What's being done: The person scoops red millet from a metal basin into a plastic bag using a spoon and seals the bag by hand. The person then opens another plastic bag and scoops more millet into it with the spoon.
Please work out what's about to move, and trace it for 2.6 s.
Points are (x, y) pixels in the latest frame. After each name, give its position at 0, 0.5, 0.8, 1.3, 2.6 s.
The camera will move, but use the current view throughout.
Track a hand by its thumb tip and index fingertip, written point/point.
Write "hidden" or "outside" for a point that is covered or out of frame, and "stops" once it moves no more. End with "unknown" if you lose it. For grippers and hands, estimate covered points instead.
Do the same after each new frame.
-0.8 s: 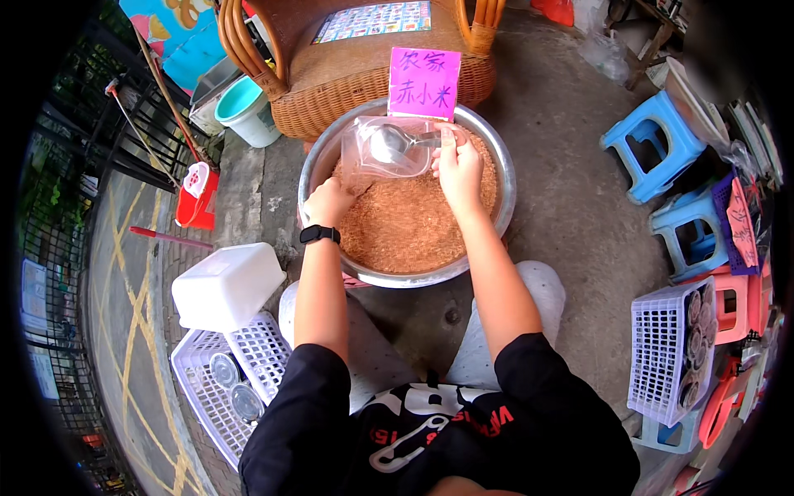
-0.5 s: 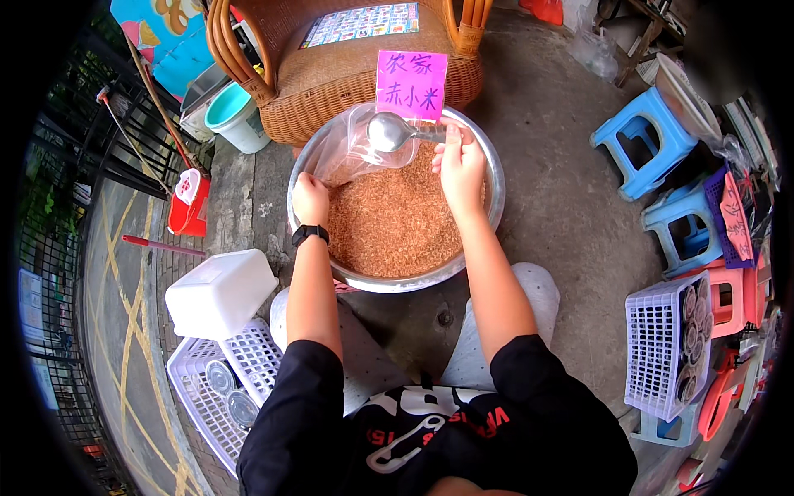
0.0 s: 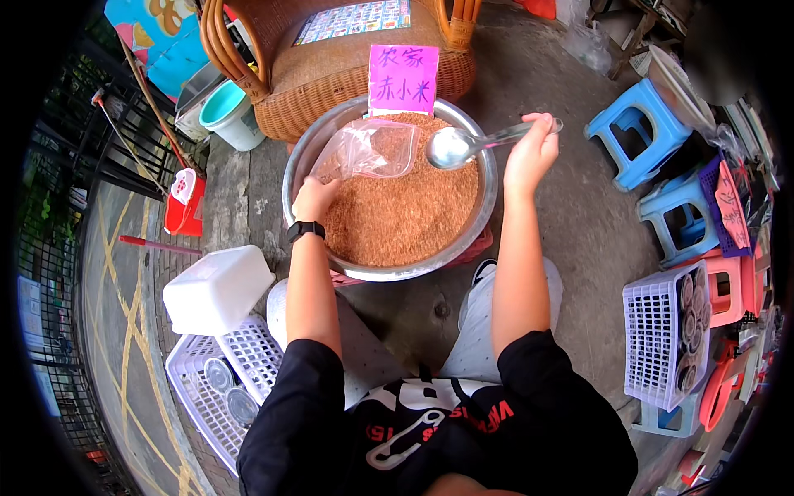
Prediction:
metal spoon: (478, 143) (483, 168) (460, 176) (443, 180) (435, 174)
left hand: (331, 176)/(313, 177) (377, 184)/(369, 179) (380, 177)/(380, 170) (388, 171)/(390, 166) (388, 159)/(398, 155)
right hand: (544, 115)/(523, 118) (528, 124)/(514, 131) (501, 131)/(487, 141) (485, 143)/(466, 154) (482, 139)/(462, 148)

